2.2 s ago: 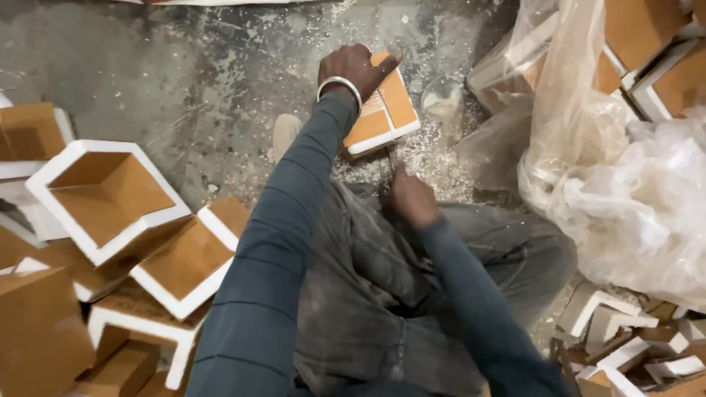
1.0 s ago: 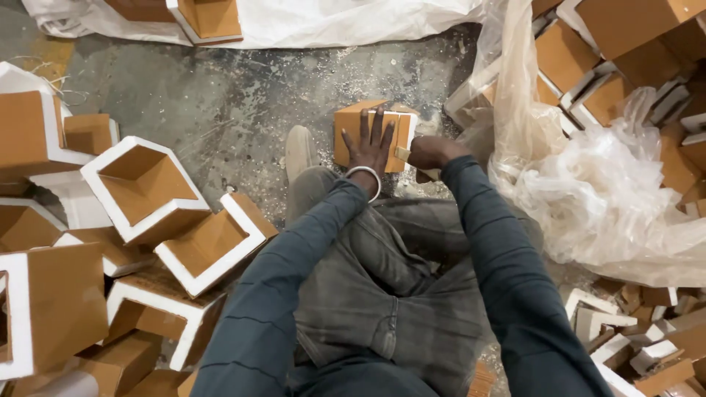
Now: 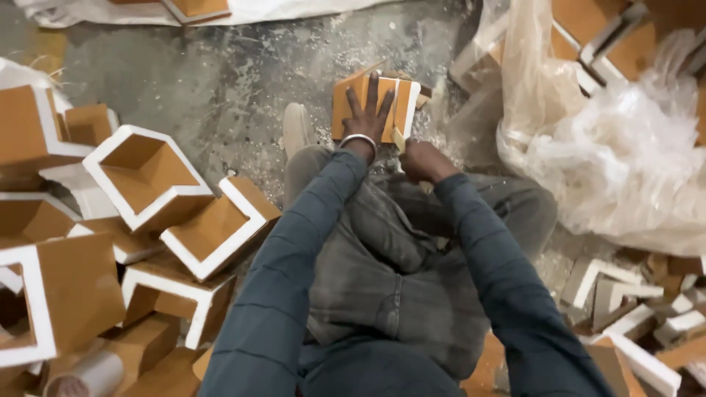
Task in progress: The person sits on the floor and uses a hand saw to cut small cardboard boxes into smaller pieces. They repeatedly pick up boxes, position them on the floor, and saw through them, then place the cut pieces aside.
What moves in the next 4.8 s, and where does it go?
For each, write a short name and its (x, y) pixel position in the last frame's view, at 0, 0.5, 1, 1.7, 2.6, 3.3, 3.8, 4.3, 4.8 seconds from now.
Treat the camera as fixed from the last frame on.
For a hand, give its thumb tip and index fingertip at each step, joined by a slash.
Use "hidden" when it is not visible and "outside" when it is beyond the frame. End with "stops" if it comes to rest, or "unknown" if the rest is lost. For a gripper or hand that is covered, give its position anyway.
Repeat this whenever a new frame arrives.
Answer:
hand saw with cream handle: (397, 137) (395, 146) (396, 159) (404, 194) stops
foam-lined cardboard corner box: (371, 108) (367, 114) (363, 106) (357, 103) (368, 67) (369, 105) (293, 8) hidden hidden
L-shaped foam and cardboard offcut: hidden hidden (407, 113) (410, 127) outside hidden hidden hidden hidden
left hand: (358, 128)/(389, 94) (360, 123)/(383, 88) (355, 121)/(381, 83) (360, 121)/(373, 75) (370, 101)/(366, 57) (343, 110)/(324, 112) (266, 23)/(253, 25) (386, 150)/(376, 133) (387, 136)/(384, 122)
right hand: (407, 166)/(410, 157) (403, 168)/(407, 165) (403, 176)/(409, 174) (394, 164)/(401, 153) outside (524, 203)/(542, 199) (530, 218)/(542, 211) (538, 211)/(542, 207) (646, 87)/(672, 74)

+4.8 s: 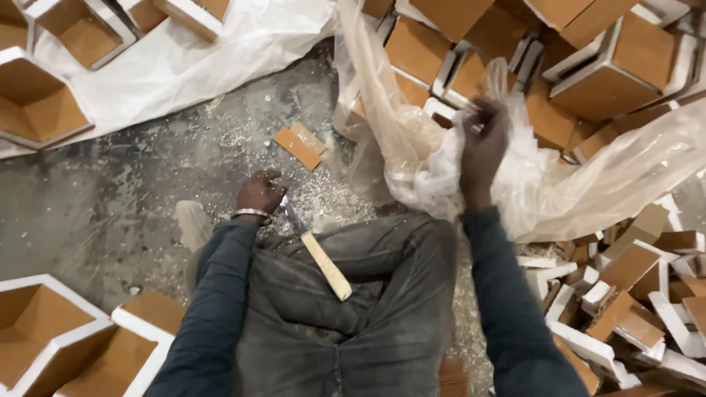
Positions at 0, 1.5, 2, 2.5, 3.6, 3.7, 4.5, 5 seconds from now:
hand saw with cream handle: (313, 245) (313, 245) (311, 258) (359, 220) (363, 219) (362, 220) (329, 209) (298, 175)
foam-lined cardboard corner box: hidden (307, 152) (245, 144) (297, 156) (290, 144) (290, 145) (267, 155) (265, 155)
left hand: (284, 187)/(279, 175) (284, 180)/(291, 164) (271, 176)/(256, 153) (263, 173)/(267, 151) (279, 178)/(269, 138) (278, 181)/(274, 150) (277, 169)/(271, 148) (276, 167)/(278, 159)
right hand: (463, 114)/(476, 101) (345, 189)/(337, 182) (329, 262)/(323, 239) (361, 255)/(359, 248) (361, 250)/(359, 238) (360, 250)/(357, 237) (331, 229)/(330, 223) (315, 201)/(318, 183)

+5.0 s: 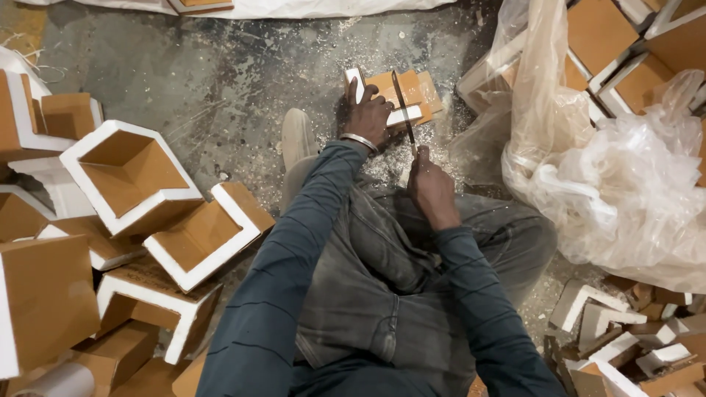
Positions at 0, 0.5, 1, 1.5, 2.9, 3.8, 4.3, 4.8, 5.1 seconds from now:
hand saw with cream handle: (409, 132) (404, 123) (400, 115) (399, 119) (386, 132) (406, 164) (406, 167) (405, 160) (409, 175)
foam-lined cardboard corner box: (381, 101) (381, 101) (380, 98) (380, 98) (370, 128) (385, 128) (389, 123) (391, 120) (392, 114)
left hand: (386, 117)/(391, 110) (383, 112)/(386, 115) (384, 113)/(385, 113) (398, 120)/(384, 115) (402, 110)/(379, 99) (413, 98)/(383, 105) (412, 88)/(386, 92) (408, 83)/(383, 88) (402, 71)/(378, 84)
right hand: (417, 165)/(424, 148) (412, 151)/(419, 134) (410, 136)/(416, 120) (402, 141)/(408, 133) (392, 157)/(396, 150) (416, 186)/(418, 177) (413, 185)/(417, 177) (414, 185)/(416, 170) (415, 200)/(418, 202)

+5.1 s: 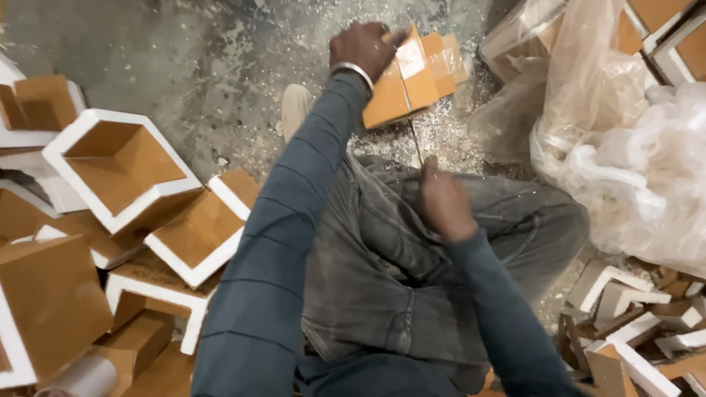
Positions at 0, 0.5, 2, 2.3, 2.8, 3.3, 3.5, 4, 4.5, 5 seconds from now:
hand saw with cream handle: (417, 146) (414, 150) (421, 144) (413, 115) (417, 129) (415, 126) (416, 137) (420, 195) (411, 201) (406, 198)
foam-lined cardboard corner box: (399, 79) (401, 92) (397, 114) (387, 100) (385, 86) (384, 79) (376, 73) (367, 66) (348, 73) (313, 82)
left hand: (411, 31)/(384, 47) (410, 36)/(383, 43) (392, 51)/(377, 31) (386, 132)/(411, 88) (392, 113)/(413, 69) (396, 114)/(407, 58) (370, 84)/(396, 36) (363, 81)/(382, 32) (354, 100)/(315, 56) (303, 95)/(254, 64)
right hand: (424, 171)/(426, 174) (421, 167)/(423, 161) (437, 153)/(436, 149) (435, 132)/(435, 125) (431, 151)/(429, 135) (431, 145)/(433, 136) (433, 171)/(432, 145) (439, 223)/(437, 198) (427, 239)/(433, 220) (422, 234)/(432, 214)

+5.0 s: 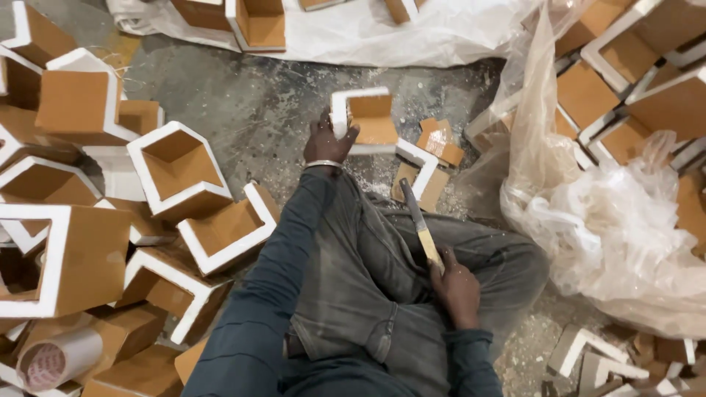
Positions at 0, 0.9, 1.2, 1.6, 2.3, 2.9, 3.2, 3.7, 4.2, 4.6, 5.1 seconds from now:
hand saw with cream handle: (422, 228) (436, 204) (400, 146) (413, 137) (415, 127) (408, 123) (392, 115) (403, 158) (407, 161) (403, 157) (402, 156)
L-shaped foam and cardboard offcut: (420, 174) (420, 174) (420, 174) (437, 185) (481, 158) outside outside hidden hidden hidden hidden
flat taped cardboard scrap: (439, 142) (439, 142) (439, 142) (446, 113) (486, 81) outside hidden hidden hidden hidden hidden
left hand: (355, 128)/(324, 100) (430, 149)/(426, 120) (435, 143)/(419, 154) (422, 108)/(408, 129) (422, 98)/(413, 124) (421, 108)/(402, 119) (403, 101)/(390, 110) (422, 143)/(402, 149) (434, 148)/(410, 155) (429, 143)/(406, 153) (426, 139)/(404, 153)
right hand: (432, 262)/(443, 246) (443, 236)/(452, 224) (430, 163)/(430, 158) (450, 162)/(465, 138) (494, 144)/(510, 141) outside outside (438, 204)/(457, 180) (443, 191)/(455, 175) outside (680, 126)/(694, 113)

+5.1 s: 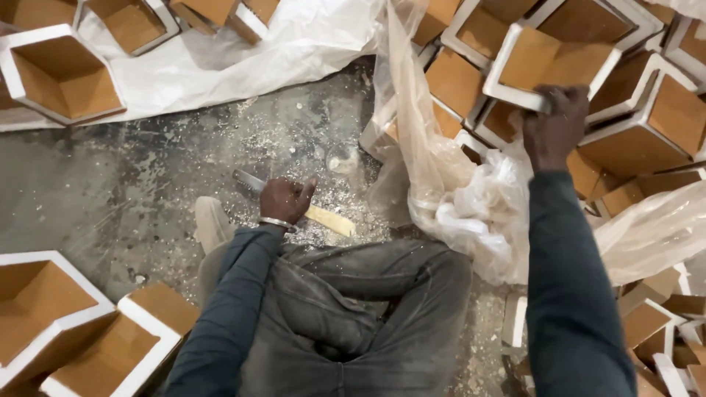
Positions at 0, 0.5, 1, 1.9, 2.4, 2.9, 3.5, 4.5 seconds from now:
hand saw with cream handle: (298, 205) (288, 173) (302, 189) (315, 152) (375, 165) (381, 172) (348, 197) (339, 188)
foam-lined cardboard corner box: (549, 71) (359, 162) (302, 157) (324, 159) (324, 188) (290, 165) (293, 162) (304, 161)
left hand: (315, 181)/(299, 199) (280, 142)/(281, 164) (323, 173)/(313, 182) (259, 144)/(246, 145) (315, 184)/(307, 154) (304, 181)/(297, 157) (309, 183)/(306, 168) (313, 178)/(311, 163)
right hand: (531, 109)/(537, 96) (372, 197)/(377, 180) (337, 212)/(338, 190) (327, 184)/(341, 165) (377, 203)/(371, 184) (375, 204)/(379, 201) (348, 219)/(355, 213) (350, 214)/(355, 191)

